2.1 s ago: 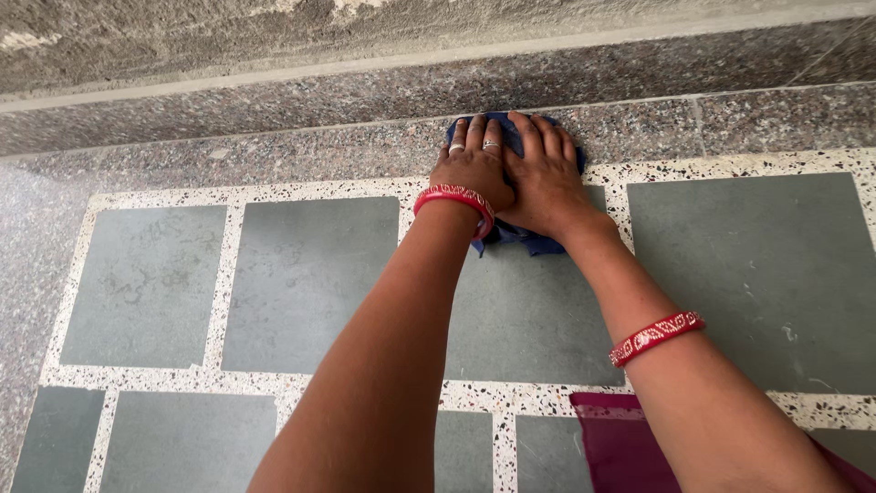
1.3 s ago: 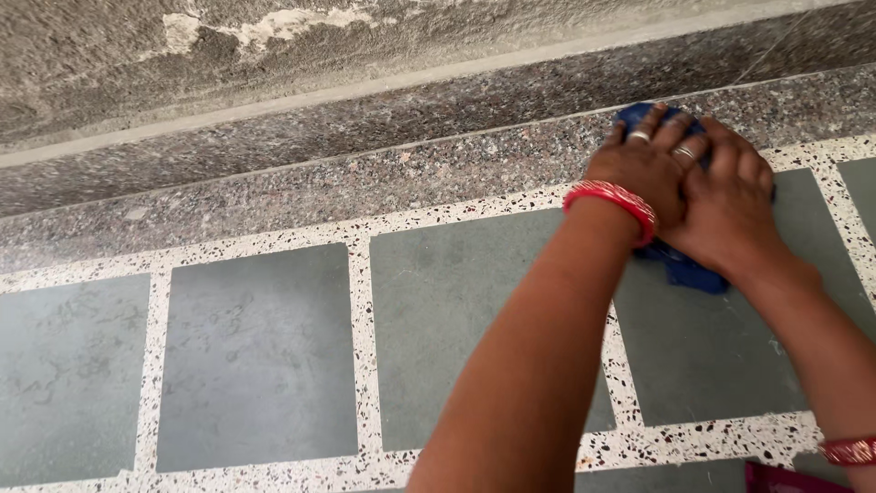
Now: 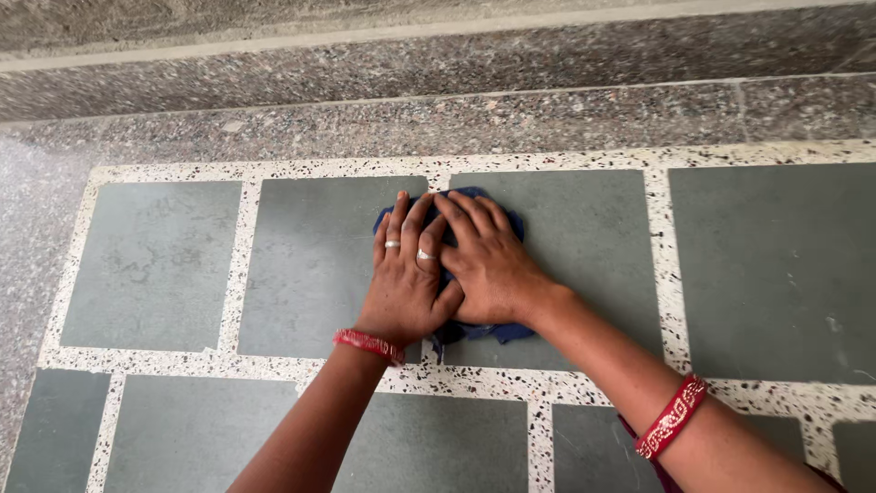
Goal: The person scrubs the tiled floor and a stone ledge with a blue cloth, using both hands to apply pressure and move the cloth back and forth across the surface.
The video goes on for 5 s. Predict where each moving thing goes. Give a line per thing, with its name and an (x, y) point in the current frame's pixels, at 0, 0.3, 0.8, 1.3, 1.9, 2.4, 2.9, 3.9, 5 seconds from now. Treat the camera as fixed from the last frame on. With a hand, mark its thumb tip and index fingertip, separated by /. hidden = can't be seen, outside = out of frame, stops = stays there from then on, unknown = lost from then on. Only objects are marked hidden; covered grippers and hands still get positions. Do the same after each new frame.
blue cloth: (450, 266) (443, 207) (437, 161) (455, 206) (335, 188) (337, 285) (531, 259) (822, 433) (599, 183)
left hand: (460, 278)/(441, 210) (441, 213)/(432, 150) (430, 161)/(425, 106) (449, 218)/(443, 152) (315, 198)/(306, 144) (329, 301)/(304, 244) (522, 266)/(527, 201) (799, 432)/(873, 382) (598, 186)/(618, 119)
right hand: (440, 288)/(434, 239) (427, 234)/(422, 171) (412, 192)/(416, 126) (436, 236)/(434, 175) (307, 220)/(307, 168) (326, 321)/(308, 277) (512, 293)/(515, 225) (764, 406)/(842, 386) (567, 209)/(607, 150)

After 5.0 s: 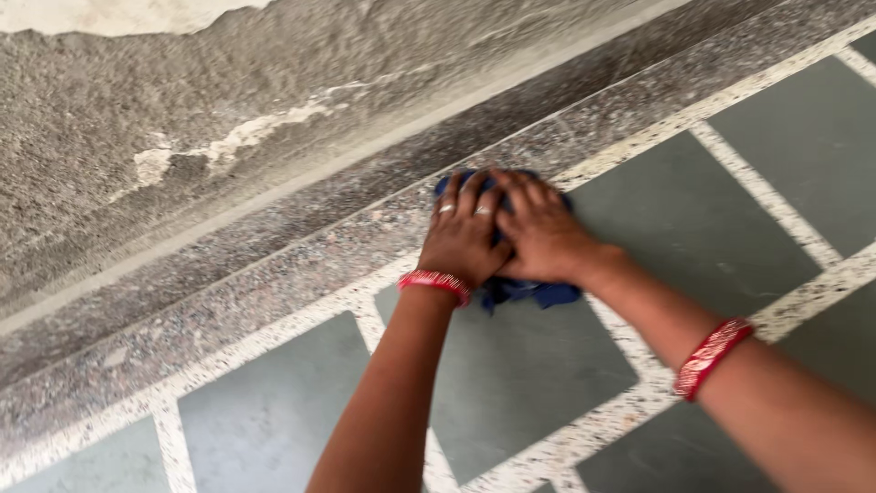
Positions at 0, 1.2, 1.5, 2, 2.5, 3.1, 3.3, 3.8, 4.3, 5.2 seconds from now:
blue cloth: (509, 238) (392, 272) (561, 269) (661, 378) (517, 373) (731, 391) outside outside outside outside
left hand: (511, 243)/(496, 183) (387, 280)/(384, 219) (555, 279)/(577, 210) (663, 393)/(710, 323) (503, 379)/(548, 309) (716, 385)/(781, 331) outside outside outside outside
right hand: (495, 272)/(500, 207) (375, 291)/(372, 231) (540, 284)/(562, 217) (618, 379)/(690, 323) (485, 397)/(523, 320) (701, 410)/(765, 343) (845, 490)/outside outside outside outside

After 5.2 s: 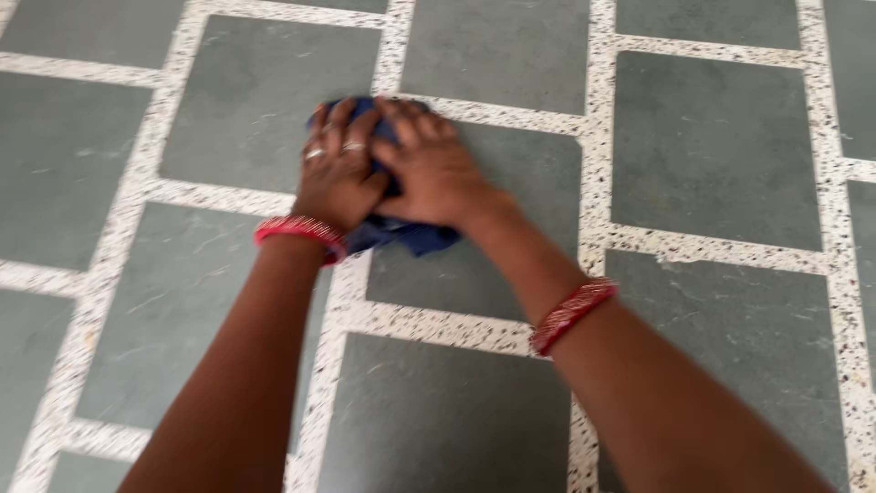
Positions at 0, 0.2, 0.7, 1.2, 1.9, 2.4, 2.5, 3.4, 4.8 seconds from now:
blue cloth: (383, 175) (494, 144) (468, 175) (321, 323) (652, 204) (642, 220) (590, 208) (799, 284) (804, 154)
left hand: (385, 179)/(373, 110) (502, 146)/(501, 78) (457, 182)/(464, 119) (311, 336)/(299, 266) (655, 198)/(679, 146) (626, 206)/(673, 170) (577, 195)/(614, 154) (782, 283)/(838, 219) (691, 259)/(621, 183)
right hand: (381, 210)/(376, 141) (491, 176)/(494, 100) (446, 208)/(456, 132) (307, 365)/(290, 292) (629, 222)/(670, 157) (599, 221)/(654, 172) (553, 214)/(598, 165) (782, 301)/(844, 245) (789, 154)/(850, 97)

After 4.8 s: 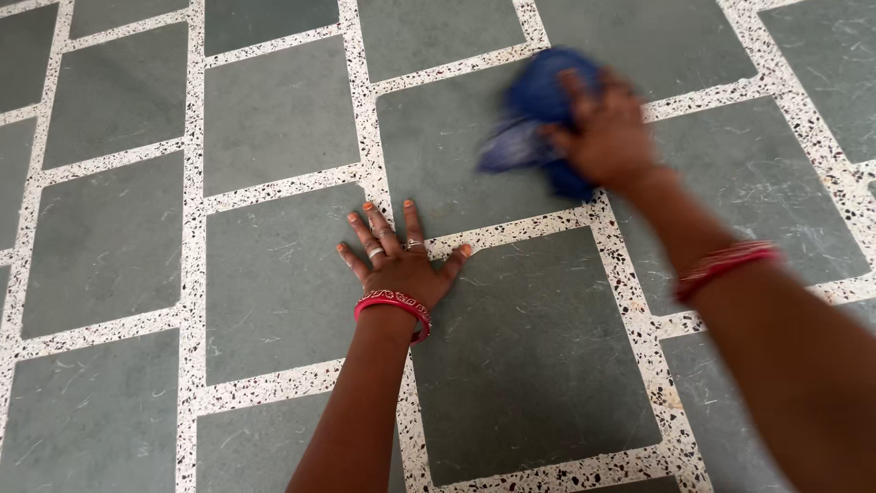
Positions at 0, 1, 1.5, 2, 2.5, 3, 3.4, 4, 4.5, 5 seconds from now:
blue cloth: (557, 123) (454, 136) (715, 118) (860, 170) (759, 121) outside outside (846, 178) outside (870, 108)
left hand: (472, 250)/(406, 204) (517, 283)/(445, 183) (583, 260)/(496, 168) (763, 296)/(708, 160) (751, 297)/(705, 152) (749, 291)/(710, 150) (750, 294)/(706, 157) (807, 348)/(739, 206) (874, 355)/(853, 195) outside/(856, 141)
right hand: (543, 128)/(569, 67) (431, 158)/(433, 101) (688, 124)/(730, 67) (816, 160)/outside (720, 120)/(769, 71) outside (858, 175)/outside (806, 184)/(863, 125) outside (837, 116)/outside

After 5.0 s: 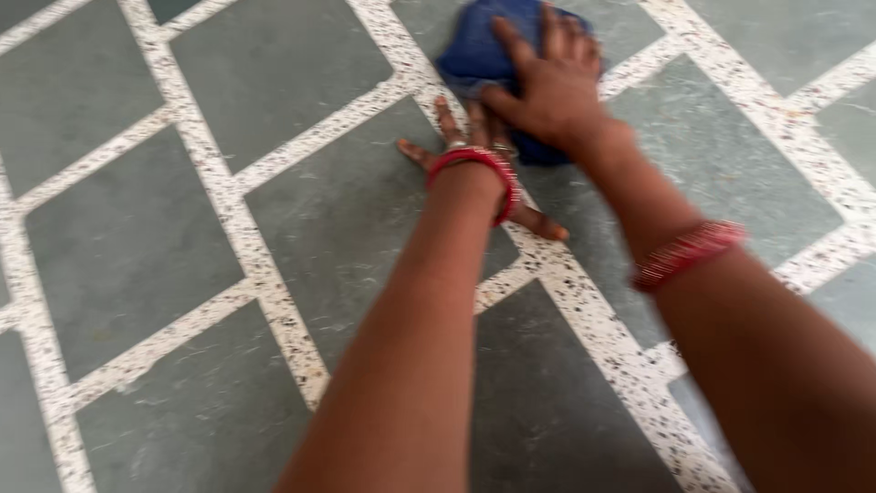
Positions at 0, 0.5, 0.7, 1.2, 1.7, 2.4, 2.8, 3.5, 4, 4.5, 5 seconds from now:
blue cloth: (520, 75) (667, 91) (832, 120) (714, 149) (532, 166) (528, 127) (350, 202) (637, 106) (606, 181) (487, 226) (676, 210)
left hand: (559, 244)/(510, 116) (557, 243)/(484, 129) (555, 256)/(487, 135) (563, 188)/(514, 90) (582, 217)/(547, 113) (583, 163)/(543, 72) (421, 193)/(335, 144) (717, 134)/(661, 51) (674, 223)/(640, 134) (568, 231)/(484, 171) (761, 256)/(716, 159)
right hand: (494, 92)/(520, 15) (629, 96)/(675, 22) (785, 118)/(864, 56) (674, 163)/(744, 91) (625, 153)/(656, 96) (733, 143)/(765, 97) (712, 131)/(751, 72) (740, 67)/(761, 18) (743, 73)/(772, 18) (739, 83)/(767, 32) unknown

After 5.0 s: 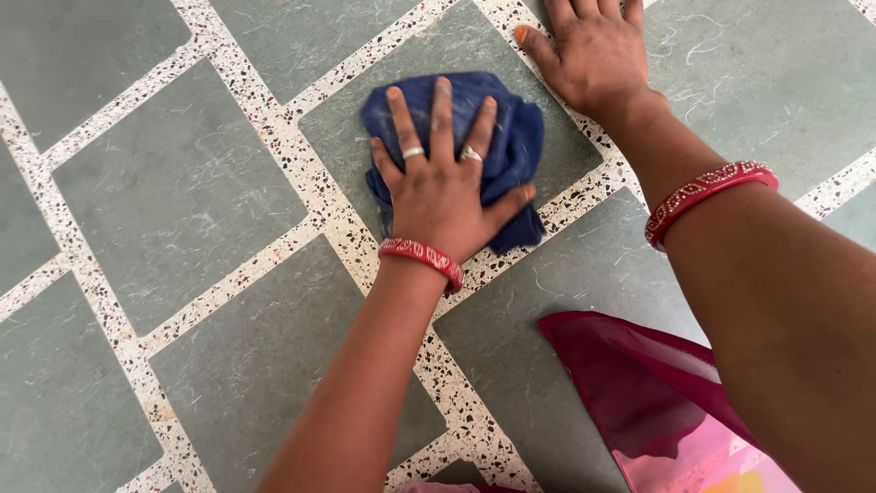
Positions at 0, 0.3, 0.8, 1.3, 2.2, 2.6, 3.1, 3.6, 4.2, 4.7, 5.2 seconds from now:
blue cloth: (456, 160) (430, 203) (259, 249) (391, 248) (228, 351) (299, 456) (371, 361) (278, 332) (631, 139) (380, 235) (842, 59)
left hand: (532, 199)/(489, 106) (501, 248)/(465, 152) (337, 259)/(264, 196) (470, 278)/(414, 194) (310, 328)/(215, 290) (383, 480)/(318, 395) (332, 347)/(286, 280) (265, 323)/(207, 300) (447, 289)/(399, 253) (452, 215)/(375, 171) (598, 99)/(514, 86)

